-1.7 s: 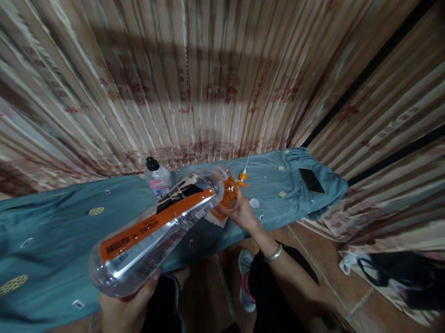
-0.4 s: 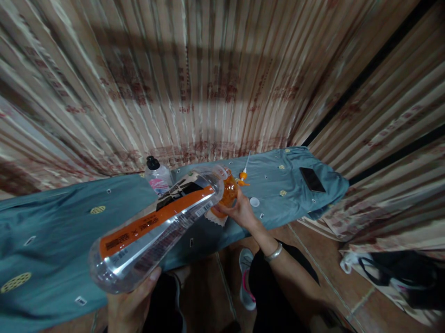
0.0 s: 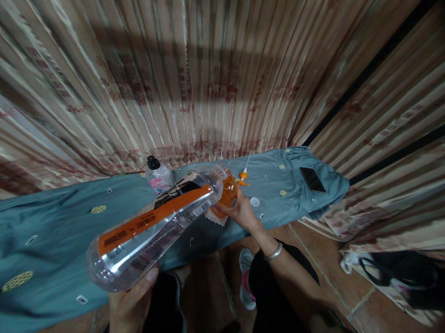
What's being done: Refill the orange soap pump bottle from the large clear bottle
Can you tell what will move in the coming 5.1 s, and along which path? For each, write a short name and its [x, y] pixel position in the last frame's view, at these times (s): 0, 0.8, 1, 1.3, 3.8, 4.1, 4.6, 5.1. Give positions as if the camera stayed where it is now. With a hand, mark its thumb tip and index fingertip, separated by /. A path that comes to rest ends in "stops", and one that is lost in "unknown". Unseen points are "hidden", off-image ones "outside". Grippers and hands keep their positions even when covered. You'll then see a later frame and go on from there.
left hand: [157, 256]/[137, 233] [158, 257]/[138, 238] [159, 258]/[139, 242] [159, 257]/[138, 239] [155, 262]/[137, 248] [157, 263]/[139, 248] [158, 261]/[138, 246] [157, 259]/[137, 244]

